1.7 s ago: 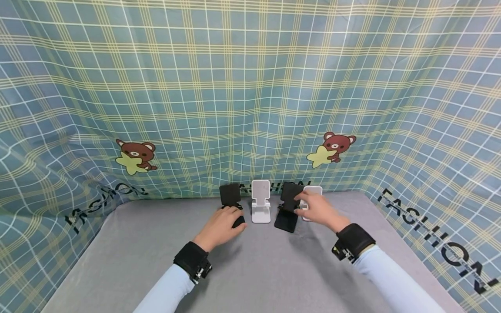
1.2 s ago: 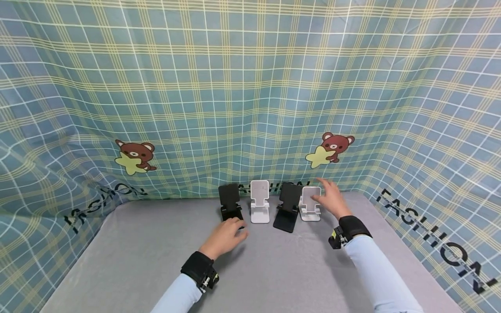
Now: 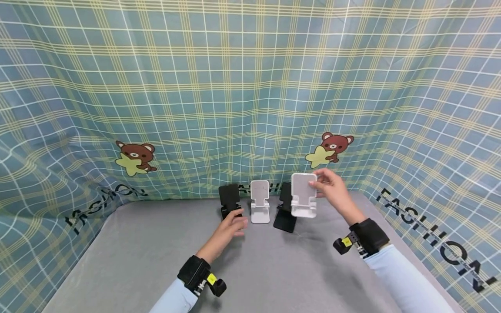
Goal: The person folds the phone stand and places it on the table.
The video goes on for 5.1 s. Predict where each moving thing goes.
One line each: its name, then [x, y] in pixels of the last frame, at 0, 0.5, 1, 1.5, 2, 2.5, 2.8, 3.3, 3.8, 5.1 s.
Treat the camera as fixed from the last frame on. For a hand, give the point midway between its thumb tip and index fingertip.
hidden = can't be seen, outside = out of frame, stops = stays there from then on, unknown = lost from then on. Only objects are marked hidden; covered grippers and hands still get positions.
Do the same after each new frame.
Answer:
white phone stand: [304, 195] [259, 223] [257, 231] [260, 232] [260, 229] [260, 231] [260, 233] [260, 235] [259, 236] [257, 238]
left hand: [246, 216] [255, 233] [256, 240] [258, 240] [258, 239] [258, 238] [259, 238] [259, 241] stops
right hand: [312, 180] [266, 205] [262, 212] [259, 212] [255, 226] [255, 225] [254, 221] [254, 221] [255, 220] [250, 224]

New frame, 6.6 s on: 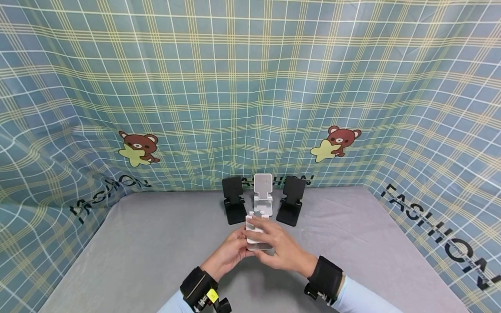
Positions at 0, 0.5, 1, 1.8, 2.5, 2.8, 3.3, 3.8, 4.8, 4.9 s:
white phone stand: [256, 231] [259, 230] [261, 231] [261, 234] [288, 238] [304, 241] [312, 247] stops
left hand: [257, 233] [258, 231] [254, 229] [258, 232] [282, 240] [296, 243] [306, 251] [309, 254] [304, 248] [299, 242]
right hand: [251, 241] [271, 216] [269, 221] [268, 227] [297, 229] [312, 234] [321, 242] stops

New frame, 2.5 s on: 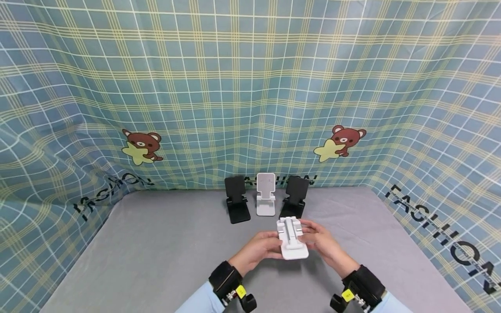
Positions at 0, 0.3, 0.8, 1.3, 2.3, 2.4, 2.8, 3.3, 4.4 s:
white phone stand: [291, 238] [307, 241] [315, 248] [317, 252] stops
left hand: [285, 240] [299, 244] [309, 251] [312, 255] [306, 249] [302, 242] [287, 209] [289, 198] [294, 194]
right hand: [300, 229] [315, 234] [324, 243] [326, 244] [325, 245] [324, 243] [319, 214] [311, 197] [309, 187]

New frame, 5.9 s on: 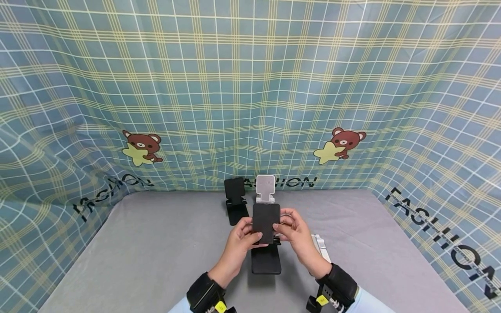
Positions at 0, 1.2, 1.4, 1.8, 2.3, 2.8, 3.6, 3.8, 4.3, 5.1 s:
black phone stand: [266, 238] [267, 228] [267, 228] [266, 228] [267, 230] [267, 231] stops
left hand: [262, 227] [261, 239] stops
right hand: [277, 219] [279, 208] [278, 208] [279, 199] [263, 222] [264, 222] [264, 221] [264, 220] [263, 220] [265, 206]

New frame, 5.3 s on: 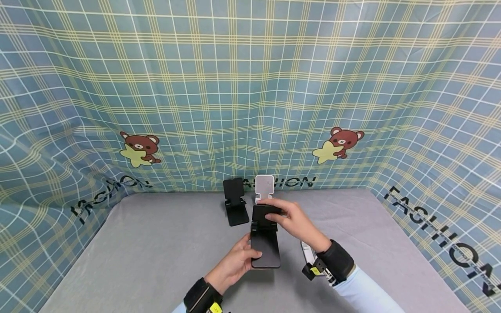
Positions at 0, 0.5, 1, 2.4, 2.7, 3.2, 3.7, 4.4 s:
left hand: [260, 243] [259, 241] [258, 235] [258, 234] [257, 234] [258, 230] [258, 234] [260, 235]
right hand: [262, 210] [260, 217] [260, 234] [273, 222] [273, 224] [275, 222] [275, 226] [278, 228]

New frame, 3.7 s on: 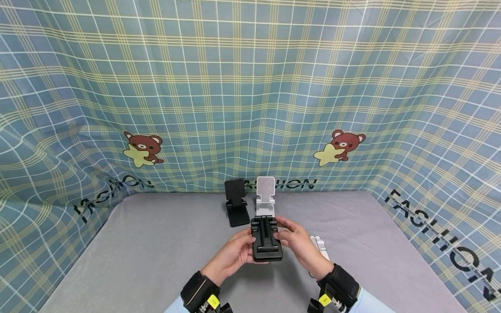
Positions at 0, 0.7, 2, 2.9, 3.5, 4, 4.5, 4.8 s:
black phone stand: [266, 239] [270, 240] [281, 261] stops
left hand: [260, 234] [262, 236] [272, 258] [274, 267] [259, 215] [256, 198] [259, 197] [261, 198]
right hand: [276, 227] [279, 229] [289, 250] [288, 253] [284, 223] [280, 198] [274, 194] [275, 196]

